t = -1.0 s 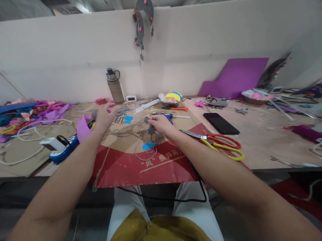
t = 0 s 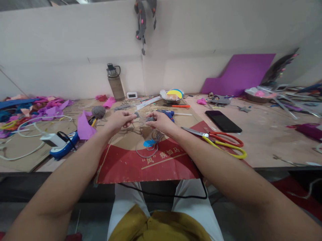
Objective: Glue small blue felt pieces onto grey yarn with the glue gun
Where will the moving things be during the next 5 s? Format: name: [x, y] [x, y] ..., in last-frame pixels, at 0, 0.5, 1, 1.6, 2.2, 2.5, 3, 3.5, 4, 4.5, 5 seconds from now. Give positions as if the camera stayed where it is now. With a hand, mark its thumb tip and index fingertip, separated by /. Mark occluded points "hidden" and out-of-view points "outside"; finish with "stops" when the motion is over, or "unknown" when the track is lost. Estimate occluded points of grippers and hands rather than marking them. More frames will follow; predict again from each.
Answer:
grey yarn strand: [152, 137] [152, 136] [153, 136] [151, 137] [151, 136] [150, 135] [148, 139] stops
grey felt star: [136, 114] [137, 115] [137, 118] [134, 120] [132, 121] [130, 118] [114, 111] hidden hidden hidden hidden
grey felt star: [149, 120] [151, 117] [152, 116] [149, 121] [146, 122] [143, 118] [130, 106] [130, 111] stops
right hand: [145, 124]/[147, 118] [149, 118]/[150, 117] [150, 118]/[151, 116] [148, 122]/[151, 122] [149, 122]/[148, 123] [146, 118]/[145, 118] [131, 106]/[132, 107] [132, 109]/[132, 111] stops

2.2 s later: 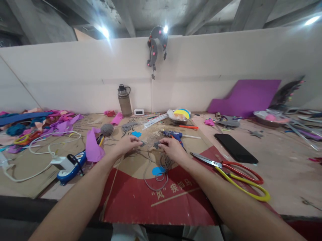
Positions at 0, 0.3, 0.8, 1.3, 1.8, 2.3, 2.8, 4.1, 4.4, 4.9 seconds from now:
grey yarn strand: [161, 161] [160, 160] [156, 162] [153, 163] stops
grey felt star: [142, 143] [140, 140] [123, 130] hidden hidden hidden hidden hidden hidden hidden
grey felt star: [156, 145] [153, 141] [139, 125] [138, 129] stops
left hand: [143, 144]/[139, 146] [140, 139]/[135, 142] [124, 130]/[122, 132] [124, 130]/[123, 136] [124, 133]/[122, 137] [123, 134]/[122, 137] [123, 136]/[123, 137] [124, 135]/[123, 138] [124, 137]/[124, 137] [123, 135]/[122, 137]
right hand: [159, 145]/[157, 146] [156, 141]/[155, 141] [141, 125]/[141, 126] [140, 127]/[140, 128] [140, 125]/[139, 125] [140, 125]/[139, 125] [141, 127]/[140, 127] [142, 126]/[141, 127] [142, 128]/[141, 128] [139, 124]/[138, 125]

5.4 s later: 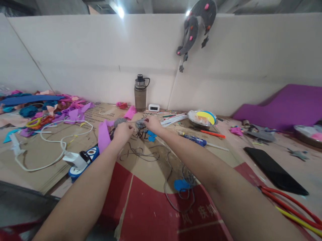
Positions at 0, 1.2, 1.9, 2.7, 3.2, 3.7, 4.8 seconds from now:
grey felt star: [142, 125] [140, 125] [140, 125] [144, 122] [151, 119] [172, 111] hidden
left hand: [133, 129]/[133, 131] [133, 129]/[133, 132] [134, 128]/[135, 129] [144, 122]/[143, 124] [148, 126]/[145, 130] [136, 121]/[134, 123] [131, 126]/[132, 122]
right hand: [144, 122]/[144, 123] [143, 126]/[145, 126] [143, 126]/[143, 125] [147, 117]/[146, 120] [154, 116]/[154, 117] [174, 109]/[177, 111] [161, 130]/[160, 129]

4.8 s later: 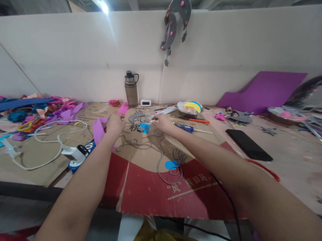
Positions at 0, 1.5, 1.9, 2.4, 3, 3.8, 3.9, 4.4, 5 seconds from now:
left hand: [124, 121]/[125, 118] [133, 128]/[136, 128] [132, 124]/[137, 123] [135, 120]/[134, 123] [130, 120]/[128, 124] [127, 125]/[127, 128] [127, 125]/[127, 128] [125, 122]/[126, 119] [147, 115]/[149, 116]
right hand: [152, 123]/[151, 121] [136, 140]/[138, 137] [140, 120]/[140, 119] [144, 114]/[144, 112] [143, 119]/[138, 116] [140, 119]/[140, 116] [140, 118]/[139, 115] [149, 113]/[145, 114] [168, 119]/[168, 122]

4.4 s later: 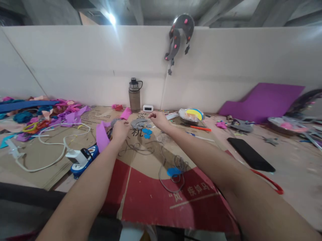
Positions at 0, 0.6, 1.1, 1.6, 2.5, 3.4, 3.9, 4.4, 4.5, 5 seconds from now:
grey yarn strand: [166, 158] [167, 159] [172, 160] [175, 162] [173, 159] [173, 158] [174, 160] [174, 161] [174, 162] [177, 165]
left hand: [129, 126]/[129, 124] [151, 121]/[153, 122] [171, 131]/[166, 133] [174, 136]/[169, 135] [174, 135]/[169, 133] [173, 136]/[165, 137] [176, 133]/[171, 137] stops
right hand: [153, 119]/[148, 119] [171, 126]/[171, 129] [172, 131]/[169, 130] [172, 134]/[170, 136] [171, 132]/[172, 136] [169, 135]/[171, 135] [168, 131]/[169, 135] [171, 129]/[171, 134] [171, 129]/[171, 134] [174, 130]/[174, 131]

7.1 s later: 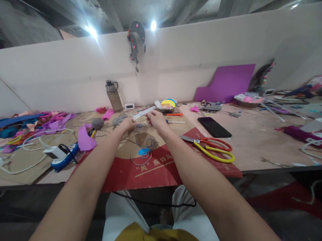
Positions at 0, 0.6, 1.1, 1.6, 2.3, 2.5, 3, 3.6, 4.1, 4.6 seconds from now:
grey felt star: hidden [139, 115] [144, 116] [147, 112] [134, 118] [133, 117] [99, 106] hidden hidden hidden
left hand: [138, 127]/[136, 126] [140, 117]/[136, 116] [145, 120]/[144, 121] [124, 118]/[123, 123] [138, 118]/[136, 123] [137, 117]/[136, 119] [102, 104]/[104, 106] [118, 127]/[115, 127] [125, 126]/[122, 128] [132, 124]/[130, 127]
right hand: [147, 115]/[146, 116] [148, 112]/[148, 115] [146, 112]/[147, 116] [151, 108]/[151, 113] [149, 108]/[152, 118] [139, 112]/[143, 122] [139, 121]/[139, 124] [138, 120]/[137, 122] [138, 122]/[137, 123] [141, 118]/[143, 123]

